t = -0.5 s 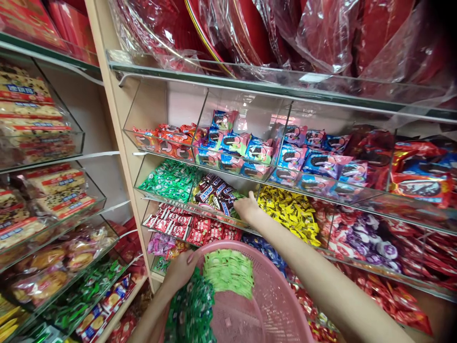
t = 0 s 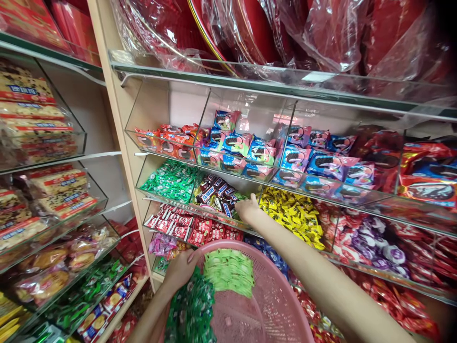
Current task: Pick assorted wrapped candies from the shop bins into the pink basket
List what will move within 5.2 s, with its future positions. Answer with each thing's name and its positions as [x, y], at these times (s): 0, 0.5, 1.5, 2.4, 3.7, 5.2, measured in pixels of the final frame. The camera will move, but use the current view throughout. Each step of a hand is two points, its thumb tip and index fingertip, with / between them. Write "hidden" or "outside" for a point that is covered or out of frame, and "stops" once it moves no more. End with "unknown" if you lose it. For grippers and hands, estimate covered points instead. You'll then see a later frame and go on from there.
pink plastic basket: [237, 305] [236, 303] [236, 303] [241, 307] [244, 312] [241, 302]
left hand: [200, 250]/[193, 265] [199, 250]/[194, 265] [203, 250]/[197, 265] [205, 251]/[198, 265] [211, 255]/[203, 268] [206, 254]/[198, 268]

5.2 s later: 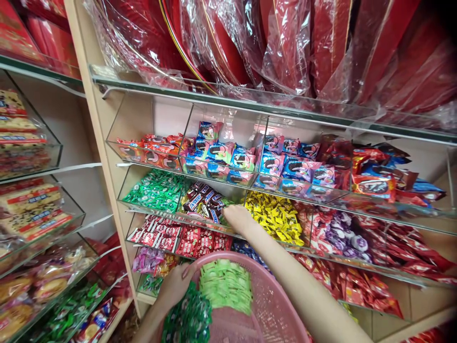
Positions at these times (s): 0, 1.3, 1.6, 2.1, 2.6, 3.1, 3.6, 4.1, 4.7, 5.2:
pink plastic basket: [232, 310] [235, 321] [233, 323] [230, 322] [230, 321] [231, 321] [232, 322] [233, 322] [232, 320] [231, 312]
light green wrapped candy: hidden [229, 240] [222, 265] [211, 275] hidden hidden hidden hidden hidden hidden
right hand: [228, 216]/[225, 218] [236, 237]/[231, 238] [228, 265]/[224, 267] [219, 280]/[212, 278] [232, 271]/[226, 268] [230, 277]/[224, 276] [222, 276]/[221, 279] [227, 221]/[225, 221] [228, 217]/[225, 218] [242, 237]/[233, 232]

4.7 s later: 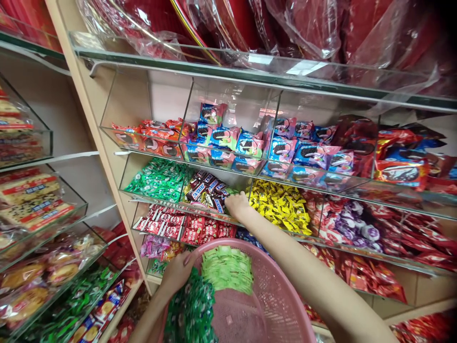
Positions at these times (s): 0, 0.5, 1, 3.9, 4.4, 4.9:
pink plastic basket: [236, 303] [236, 296] [236, 295] [231, 293] [233, 298] [233, 300]
right hand: [232, 206]/[229, 207] [248, 227]/[238, 222] [256, 250]/[254, 254] unknown

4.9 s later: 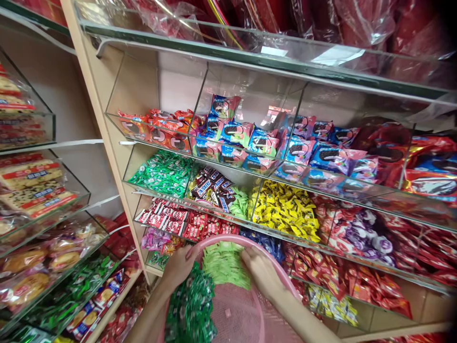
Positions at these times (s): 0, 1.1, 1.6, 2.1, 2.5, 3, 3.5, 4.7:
right hand: [246, 257]/[244, 263] [236, 258]/[235, 262] [233, 255]/[232, 259] [237, 217]/[236, 219] [238, 206]/[237, 209] [255, 237]/[258, 242] [259, 265]/[258, 270] [240, 196]/[237, 197]

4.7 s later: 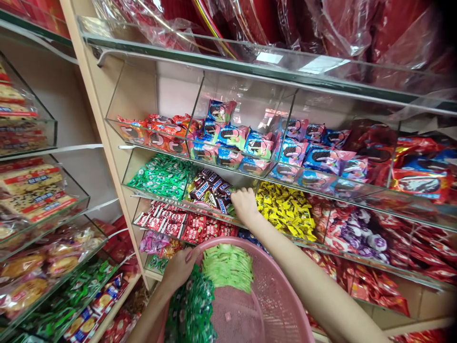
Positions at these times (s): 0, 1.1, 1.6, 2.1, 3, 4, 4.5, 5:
right hand: [237, 198]/[235, 199] [249, 259]/[247, 265] [248, 262]/[246, 268] [247, 251]/[240, 248] [242, 200]/[239, 201] [255, 261]/[255, 264] [255, 264]/[255, 268] [249, 265]/[250, 266]

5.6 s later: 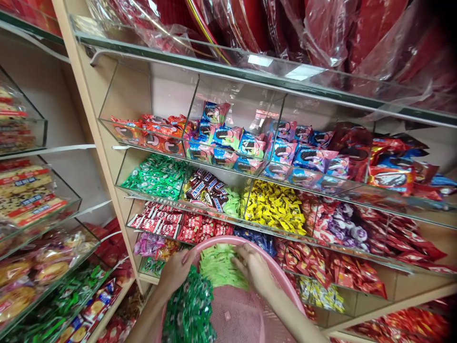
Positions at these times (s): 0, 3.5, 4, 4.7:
pink plastic basket: [233, 302] [282, 316] [269, 311] [264, 302]
left hand: [195, 251]/[188, 266] [272, 245]/[272, 241] [269, 245]/[260, 254] [259, 246]/[249, 254]

